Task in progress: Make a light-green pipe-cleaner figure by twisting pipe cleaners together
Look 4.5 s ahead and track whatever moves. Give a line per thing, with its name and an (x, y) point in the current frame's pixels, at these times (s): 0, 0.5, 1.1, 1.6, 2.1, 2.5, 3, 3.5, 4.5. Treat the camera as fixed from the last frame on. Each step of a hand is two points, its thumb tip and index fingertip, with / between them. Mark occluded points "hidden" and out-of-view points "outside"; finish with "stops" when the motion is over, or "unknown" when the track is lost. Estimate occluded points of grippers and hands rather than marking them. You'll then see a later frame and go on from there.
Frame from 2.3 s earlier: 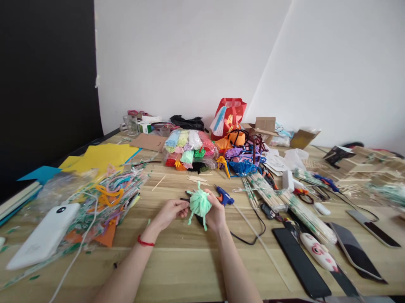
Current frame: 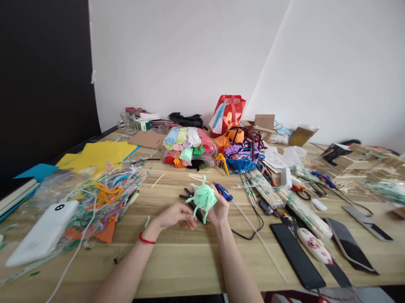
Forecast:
left hand: (195, 219)/(196, 224) (195, 215)/(194, 222) (195, 212)/(196, 220) (193, 209)/(193, 217) (195, 214)/(198, 213) (194, 212)/(192, 220) (193, 205)/(190, 211) (195, 209)/(196, 210) (195, 212)/(195, 211)

